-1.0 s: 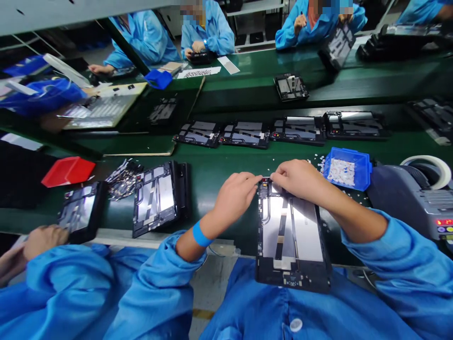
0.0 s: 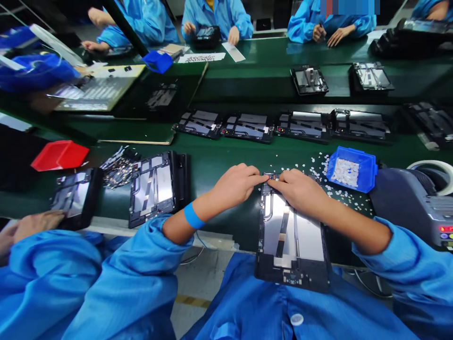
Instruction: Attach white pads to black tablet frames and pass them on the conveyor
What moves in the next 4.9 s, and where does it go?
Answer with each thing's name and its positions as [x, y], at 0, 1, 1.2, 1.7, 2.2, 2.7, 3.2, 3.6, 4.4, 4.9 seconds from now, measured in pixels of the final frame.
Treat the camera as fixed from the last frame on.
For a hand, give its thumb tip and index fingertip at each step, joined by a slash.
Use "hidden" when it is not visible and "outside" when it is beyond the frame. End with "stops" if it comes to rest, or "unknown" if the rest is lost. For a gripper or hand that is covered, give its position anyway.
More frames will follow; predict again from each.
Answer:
black tablet frame: [292, 234] [283, 226] [285, 223] [293, 228] [295, 242] [292, 236] stops
small piece of tape: hidden outside outside [448, 258] [276, 179] [273, 174] hidden hidden hidden hidden
left hand: [256, 183]/[268, 180] [257, 184]/[268, 179] [268, 170]/[264, 172] [271, 170]/[265, 173] [275, 178]/[272, 178] [269, 171]/[267, 173] [267, 187]/[267, 191] [268, 176]/[269, 180] stops
right hand: [281, 188]/[269, 183] outside/[451, 247] outside [437, 249]/[435, 256] [277, 179]/[275, 185] [279, 174]/[274, 176] [287, 180]/[276, 176] stops

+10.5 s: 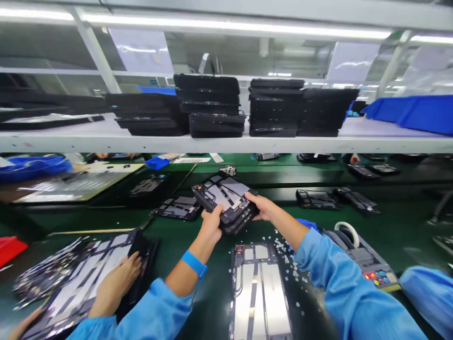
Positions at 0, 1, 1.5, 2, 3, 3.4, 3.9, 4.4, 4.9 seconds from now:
black tablet frame: [259, 295] [259, 295] [259, 295] [262, 304] [262, 299] [262, 299] [263, 298] stops
stack of black tablet frames: [226, 200] [400, 125] hidden hidden hidden hidden hidden hidden hidden
right hand: [245, 193]/[246, 197] [444, 123]/[435, 130] unknown

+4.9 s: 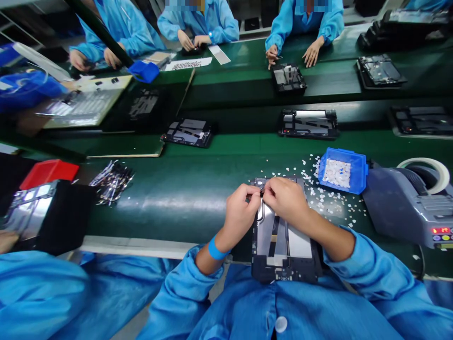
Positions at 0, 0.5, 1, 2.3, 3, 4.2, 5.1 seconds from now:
black tablet frame: [284, 231] [283, 228] [283, 231] [284, 231] [285, 232] [274, 222] [284, 231]
left hand: [255, 194]/[259, 195] [253, 190]/[254, 193] [255, 192]/[257, 194] [252, 192]/[260, 184] [245, 188]/[259, 184] [250, 181]/[252, 166] [248, 189]/[251, 192]
right hand: [268, 191]/[266, 194] [319, 181]/[316, 182] [266, 191]/[264, 195] [266, 181]/[270, 190] [272, 195]/[261, 188] [435, 236]/[428, 243] [274, 184]/[266, 181]

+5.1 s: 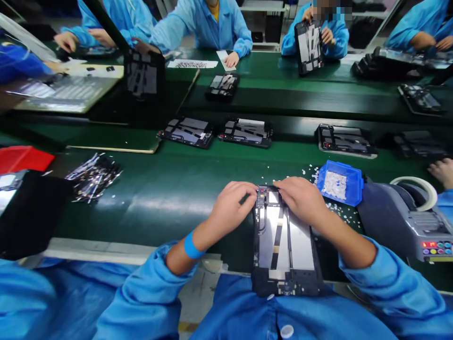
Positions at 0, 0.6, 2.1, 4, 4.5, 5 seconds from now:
black tablet frame: [285, 241] [285, 242] [285, 242] [163, 198] [145, 208] [145, 208]
black tablet frame: [345, 140] [345, 140] [345, 140] [300, 137] [283, 104] [245, 121]
left hand: [255, 195]/[257, 198] [259, 199]/[262, 201] [264, 190]/[264, 190] [158, 198]/[153, 199] [134, 188]/[126, 184] [219, 189]/[215, 181]
right hand: [280, 191]/[271, 188] [280, 195]/[270, 190] [281, 193]/[273, 191] [310, 134]/[312, 137] [295, 109]/[294, 111] [257, 120]/[257, 125]

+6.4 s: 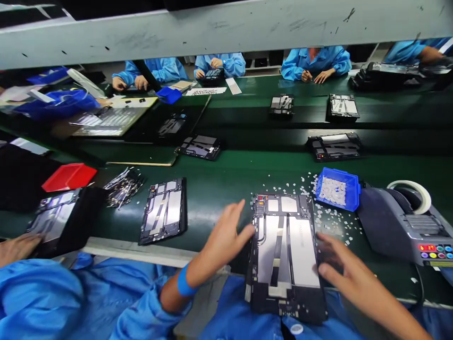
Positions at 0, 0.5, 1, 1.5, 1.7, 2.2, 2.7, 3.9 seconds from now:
left hand: [250, 225]/[254, 205] [258, 201]/[263, 202] [260, 206]/[264, 204] [262, 209]/[263, 212] [265, 209]/[265, 213] [260, 203]/[260, 205] [259, 207]/[262, 209] [254, 206]/[261, 200]
right hand: [321, 263]/[315, 236] [280, 205]/[271, 204] [268, 203]/[265, 205] [269, 206]/[264, 208] [270, 205]/[267, 210] [337, 194]/[334, 197] [270, 206]/[269, 209] [270, 198]/[273, 207]

